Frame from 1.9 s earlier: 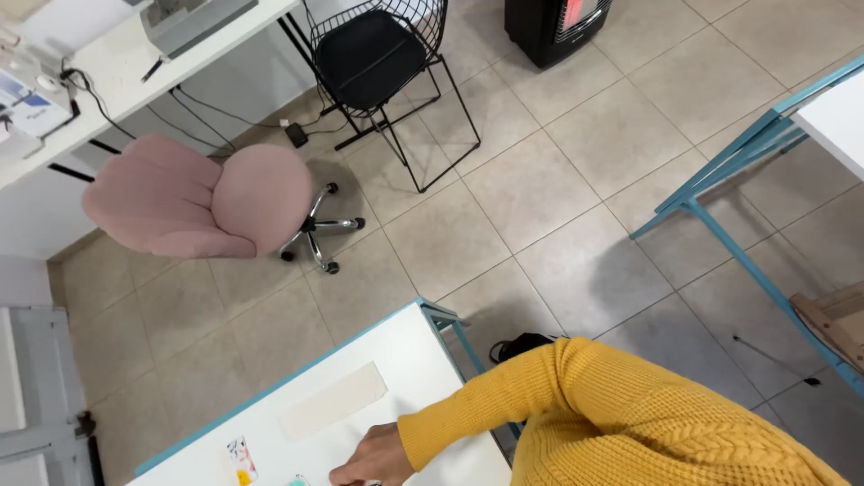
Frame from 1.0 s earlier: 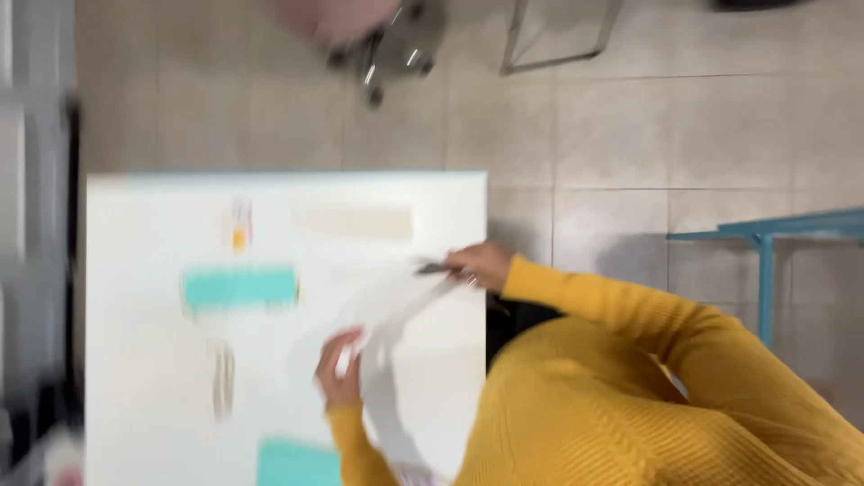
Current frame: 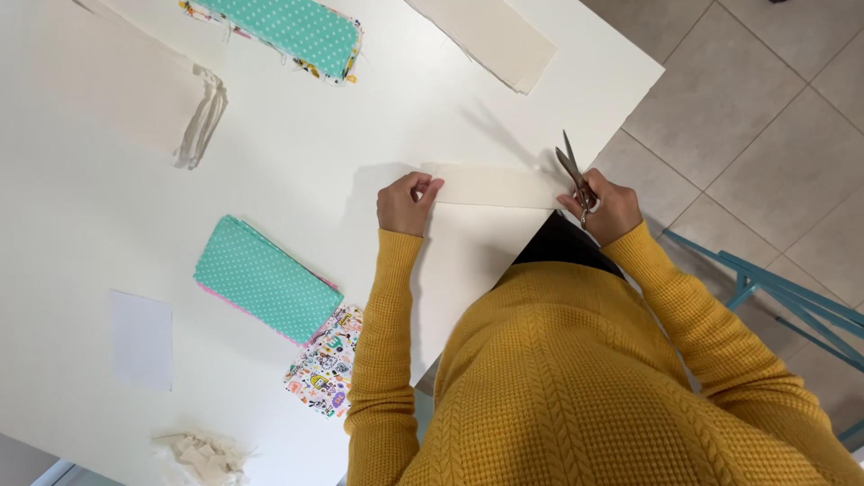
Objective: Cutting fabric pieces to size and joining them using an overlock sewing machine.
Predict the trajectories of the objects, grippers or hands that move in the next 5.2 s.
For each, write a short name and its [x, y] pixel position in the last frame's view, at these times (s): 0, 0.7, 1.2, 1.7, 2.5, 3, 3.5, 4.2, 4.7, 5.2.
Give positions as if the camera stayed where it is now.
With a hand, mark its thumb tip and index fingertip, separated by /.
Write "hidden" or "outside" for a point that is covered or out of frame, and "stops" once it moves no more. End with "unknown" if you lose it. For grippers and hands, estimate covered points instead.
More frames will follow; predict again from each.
metal scissors: [578, 180] [576, 166] [611, 148] [564, 216] [539, 258] [527, 243] [525, 244] [520, 240] stops
cream fabric piece: [495, 186] [498, 185] [464, 193] [466, 180] [459, 157] [458, 158] stops
left hand: [439, 181]/[429, 185] [442, 179]/[428, 190] [408, 213]/[387, 213] [455, 210]/[466, 183] [482, 221]/[475, 176] [486, 220]/[473, 175] [488, 219]/[467, 171] stops
right hand: [559, 200]/[584, 194] [558, 196]/[583, 183] [577, 180]/[607, 168] [561, 249]/[555, 243] [551, 290]/[549, 294] [545, 266]/[528, 277] [549, 268]/[526, 282] [539, 256]/[518, 264] [544, 256]/[522, 268] [534, 261]/[525, 272]

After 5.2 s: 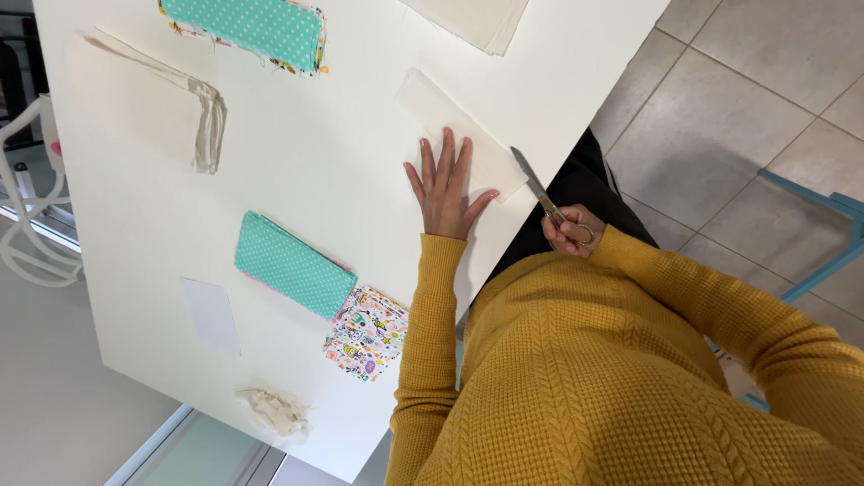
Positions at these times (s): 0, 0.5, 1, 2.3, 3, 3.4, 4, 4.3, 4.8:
metal scissors: [544, 198] [536, 195] [538, 195] [506, 155] [493, 132] [508, 85] [482, 21] outside outside
cream fabric piece: [463, 134] [468, 150] [464, 155] [463, 166] [465, 174] [456, 178] [374, 46] outside outside
left hand: [500, 192]/[466, 141] [507, 202]/[473, 150] [510, 208]/[470, 154] [514, 218]/[481, 161] [515, 218]/[483, 163] [451, 130]/[425, 107] outside outside [238, 86]/[225, 75]
right hand: [560, 227]/[553, 237] [562, 216]/[543, 233] [551, 219]/[546, 233] [515, 173]/[518, 197] [497, 157]/[509, 172] [494, 135]/[499, 121] [480, 74]/[495, 63] [484, 27]/[502, 10] [578, 4]/outside

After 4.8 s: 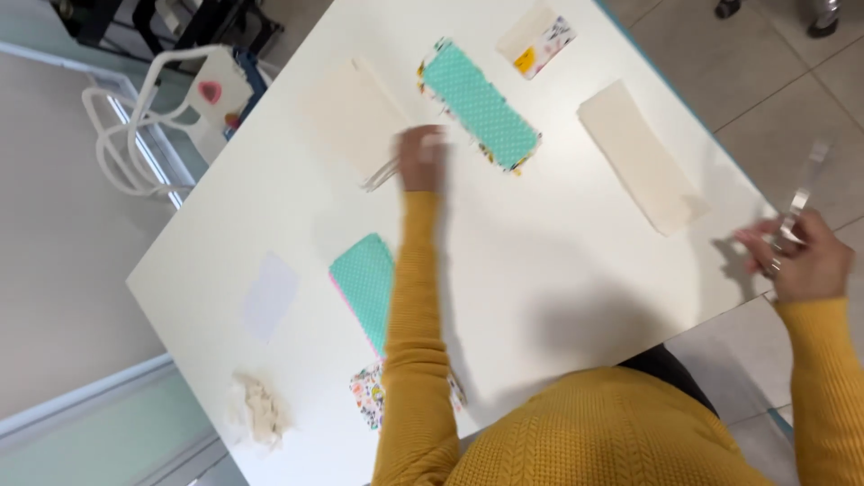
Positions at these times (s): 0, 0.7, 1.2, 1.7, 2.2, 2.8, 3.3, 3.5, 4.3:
metal scissors: [797, 209] [798, 239] [798, 230] [711, 209] [685, 221] [648, 231] [621, 264] [662, 268] [713, 256]
cream fabric piece: [358, 119] [358, 119] [344, 103] [343, 101] [341, 101] [339, 121] [563, 291] [584, 280] [610, 274]
left hand: [440, 142]/[438, 131] [392, 132]/[388, 129] [393, 119]/[389, 124] [363, 119]/[363, 120] [374, 120]/[377, 121] [359, 118]/[357, 108] [536, 249]/[537, 236] [536, 245]/[535, 238] [547, 265]/[537, 254]
right hand: [741, 234]/[758, 237] [746, 257]/[769, 267] [743, 258]/[762, 265] [674, 242]/[696, 235] [649, 255]/[670, 242] [602, 270]/[620, 241] [591, 280]/[609, 266] [634, 281]/[652, 270] [677, 279]/[705, 277]

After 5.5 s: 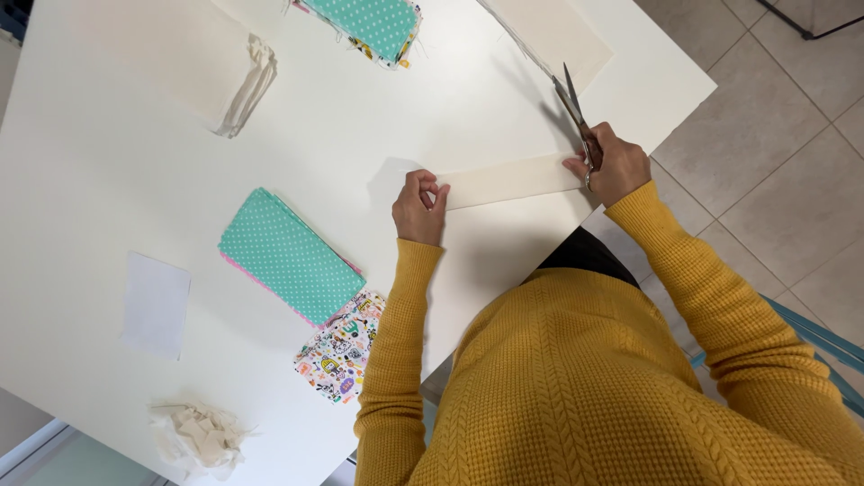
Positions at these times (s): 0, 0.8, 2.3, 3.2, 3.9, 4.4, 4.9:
metal scissors: [583, 128] [541, 105] [570, 259] [551, 241] [546, 230] [546, 238] [542, 225]
cream fabric piece: [508, 181] [497, 179] [495, 149] [495, 147] [496, 158] [495, 164] [493, 168]
left hand: [447, 186]/[430, 178] [437, 204]/[437, 201] [509, 191]/[479, 111] [519, 203]/[477, 119] [519, 217]/[480, 132] [520, 219]/[479, 135] [524, 225]/[479, 141]
right hand: [565, 163]/[590, 140] [544, 137]/[565, 115] [565, 294]/[568, 295] [560, 269]/[544, 276] [556, 257]/[541, 270] [551, 267]/[546, 276] [541, 251]/[542, 264]

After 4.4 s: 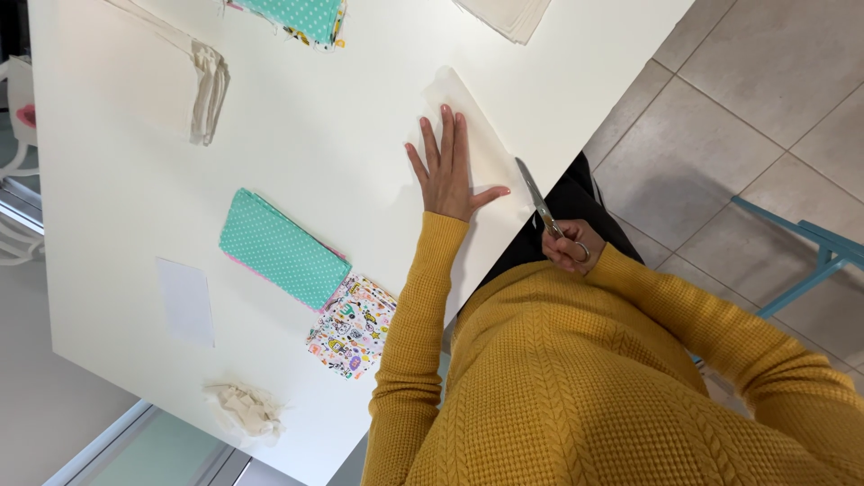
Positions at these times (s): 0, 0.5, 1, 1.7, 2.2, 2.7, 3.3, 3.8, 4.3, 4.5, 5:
metal scissors: [545, 213] [534, 202] [524, 187] [513, 168] [500, 149] [488, 126] [502, 73] [497, 83] [492, 94] [492, 94] [478, 64]
cream fabric piece: [477, 144] [474, 149] [475, 153] [474, 153] [476, 157] [477, 149] [473, 159] [438, 59] outside outside outside
left hand: [515, 197]/[453, 117] [519, 204]/[456, 124] [519, 208]/[458, 127] [503, 209]/[461, 127] [503, 211]/[461, 127] [513, 209]/[458, 130] [454, 117]/[441, 108] [427, 35]/outside outside outside [173, 86]/[154, 77]
right hand: [558, 242]/[558, 250] [541, 228]/[548, 240] [534, 205]/[535, 225] [519, 188]/[530, 207] [509, 164]/[516, 186] [496, 150]/[509, 168] [554, 103]/[534, 76] [483, 115]/[484, 60] [501, 42]/outside [521, 76]/[535, 44] [537, 85]/[550, 61]

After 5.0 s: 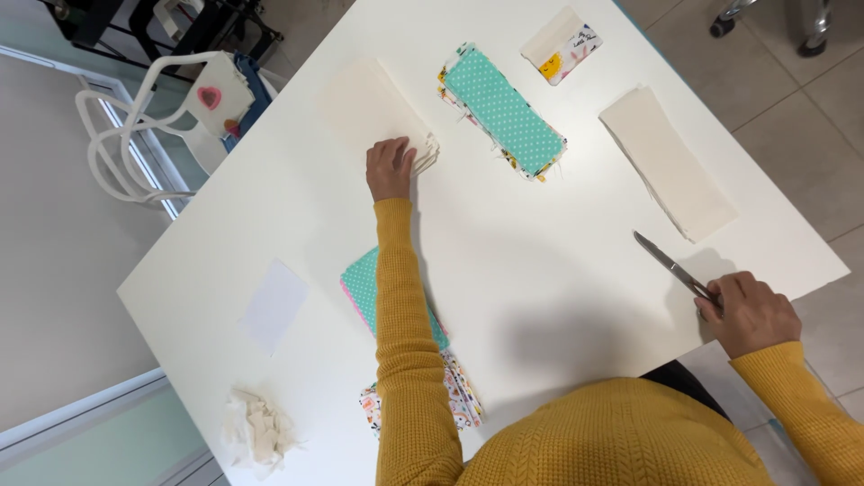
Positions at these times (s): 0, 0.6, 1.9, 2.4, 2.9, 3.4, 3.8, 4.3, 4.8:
metal scissors: [686, 278] [689, 279] [759, 390] [734, 322] [734, 295] [724, 288] [739, 285] [837, 363] [719, 374]
cream fabric piece: [374, 115] [376, 116] [661, 307] [628, 306] [632, 305] [630, 307] [637, 308] [642, 320] [620, 285]
left hand: [413, 153]/[406, 142] [404, 139]/[403, 136] [564, 306]/[569, 303] [554, 294]/[549, 292] [561, 289]/[552, 293] [561, 291]/[550, 296] [562, 290]/[549, 286] [631, 362]/[686, 341] [639, 288]/[628, 243]
right hand: [700, 305]/[721, 295] [697, 301]/[720, 288] [714, 349]/[719, 337] [696, 326]/[707, 320] [696, 307]/[721, 309] [693, 305]/[725, 314] [705, 303]/[739, 304] [796, 363]/[782, 365] [718, 408]/[698, 371]

